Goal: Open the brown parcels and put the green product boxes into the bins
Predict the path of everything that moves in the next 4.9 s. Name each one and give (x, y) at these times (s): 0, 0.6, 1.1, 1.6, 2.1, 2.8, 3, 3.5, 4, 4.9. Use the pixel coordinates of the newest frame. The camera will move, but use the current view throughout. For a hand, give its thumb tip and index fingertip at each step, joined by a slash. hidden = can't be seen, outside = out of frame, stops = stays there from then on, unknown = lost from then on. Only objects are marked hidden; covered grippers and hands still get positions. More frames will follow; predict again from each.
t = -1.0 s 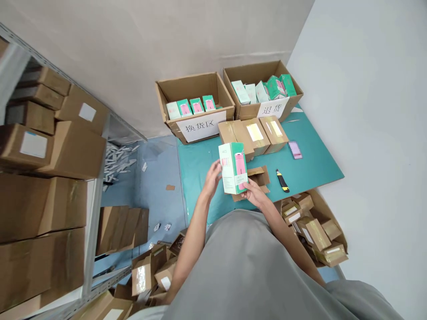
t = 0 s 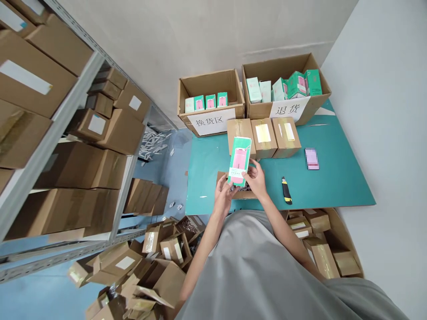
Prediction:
green product box: (240, 161) (242, 162) (243, 163) (250, 163) (242, 161) (248, 162) stops
left hand: (232, 180)/(226, 175) (245, 184)/(228, 176) (242, 184)/(231, 177) (244, 183)/(233, 176) (247, 181)/(230, 174) (245, 180)/(233, 175) (250, 184)/(232, 173) (245, 180)/(236, 176) (248, 183)/(232, 174) (243, 181)/(231, 176)
right hand: (240, 171)/(248, 158) (242, 174)/(251, 155) (248, 171)/(251, 159) (248, 169)/(257, 151) (247, 168)/(256, 151) (250, 166)/(260, 150) (246, 168)/(258, 150) (250, 167)/(256, 150) unknown

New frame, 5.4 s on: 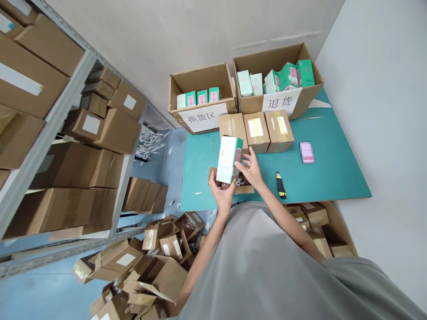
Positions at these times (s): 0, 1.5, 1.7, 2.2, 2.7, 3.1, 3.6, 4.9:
green product box: (229, 160) (234, 166) (241, 158) (231, 158) (237, 164) (238, 162) (227, 137) (221, 96)
left hand: (236, 178)/(215, 169) (225, 171)/(225, 167) (233, 177)/(228, 170) (222, 140)/(214, 132) (222, 151)/(221, 148) (228, 171)/(227, 163) (228, 150)/(224, 139) (222, 108)/(222, 105)
right hand: (235, 162)/(249, 144) (230, 175)/(229, 162) (250, 138)/(249, 136) (246, 158)/(239, 171) (249, 172)/(249, 175) (252, 154)/(256, 149) (230, 137)/(234, 134) (223, 107)/(221, 105)

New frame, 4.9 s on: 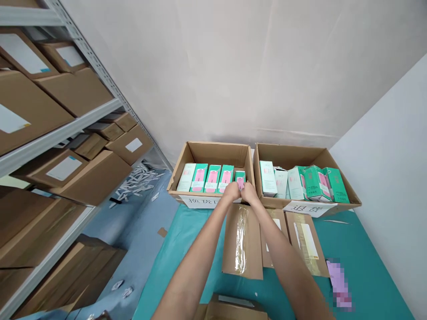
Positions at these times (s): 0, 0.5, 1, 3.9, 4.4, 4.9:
open brown parcel with paper filling: (234, 310) (234, 310) (239, 317) hidden hidden hidden
left hand: (239, 194)/(240, 191) (190, 265)/(192, 255) outside/(213, 316) unknown
right hand: (239, 191)/(238, 188) (268, 267)/(261, 255) outside unknown

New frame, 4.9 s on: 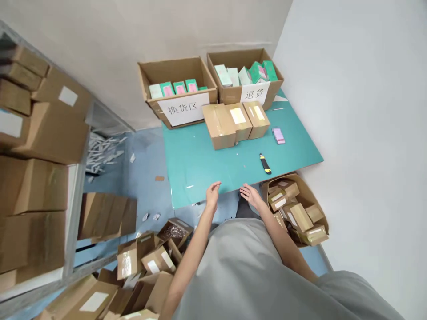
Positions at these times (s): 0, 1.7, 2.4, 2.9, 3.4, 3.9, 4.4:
narrow taped parcel with labels: (257, 118) (260, 153) (224, 172) (223, 168) stops
left hand: (219, 185)/(220, 183) (220, 163)/(219, 163) (204, 185)/(203, 180) (209, 186)/(210, 180) (207, 177)/(209, 179) (210, 186)/(208, 185) (204, 174)/(204, 175)
right hand: (244, 183)/(243, 185) (267, 168)/(271, 155) (241, 184)/(243, 164) (238, 174)/(239, 173) (243, 165)/(243, 173) (242, 172)/(243, 175) (241, 161)/(240, 163)

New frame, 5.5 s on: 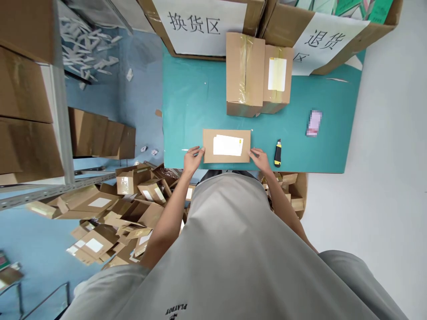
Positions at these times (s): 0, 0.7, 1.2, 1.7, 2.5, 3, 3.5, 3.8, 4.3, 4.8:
narrow taped parcel with labels: (227, 146) (226, 141) (225, 150) (244, 151) (232, 148) (202, 149) (197, 148) (214, 149) (228, 136) (226, 143)
left hand: (203, 148)/(205, 152) (202, 150)/(202, 149) (199, 147)/(199, 148) (251, 154)/(249, 155) (210, 147)/(207, 145) (179, 147)/(179, 150) (179, 150)/(179, 152) (193, 150)/(192, 145) (206, 153)/(202, 138) (212, 161)/(206, 147)
right hand: (248, 150)/(247, 151) (248, 153)/(248, 153) (246, 149)/(246, 151) (267, 149)/(265, 152) (253, 148)/(254, 151) (198, 151)/(200, 152) (176, 155)/(176, 154) (234, 147)/(235, 141) (247, 153)/(251, 149) (240, 158)/(244, 150)

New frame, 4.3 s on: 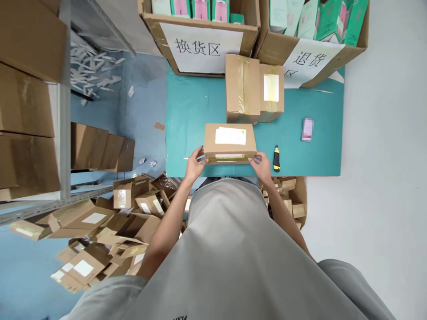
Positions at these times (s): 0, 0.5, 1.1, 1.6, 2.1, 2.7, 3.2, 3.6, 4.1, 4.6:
narrow taped parcel with labels: (230, 143) (228, 150) stops
large taped brown parcel: (242, 88) (242, 88) (242, 88) (242, 88) (242, 88) (242, 88) (249, 94) (256, 93) (257, 90) (257, 90)
small brown parcel with white label: (272, 91) (272, 91) (272, 91) (272, 91) (272, 91) (272, 91) (279, 93) (283, 92) (287, 91) (287, 91)
black and yellow utility knife: (276, 159) (276, 159) (276, 159) (276, 159) (276, 159) (276, 159) (276, 159) (276, 159) (274, 156) (253, 140)
left hand: (209, 160)/(204, 146) (215, 168)/(208, 154) (212, 154)/(205, 146) (210, 159)/(206, 148) (207, 136)/(206, 140) (212, 133)/(201, 121) (241, 112)/(238, 101) (250, 109)/(240, 98) (208, 145)/(192, 135) (214, 154)/(211, 143)
right hand: (248, 158)/(251, 155) (242, 163)/(244, 156) (247, 152)/(246, 146) (243, 161)/(243, 153) unknown

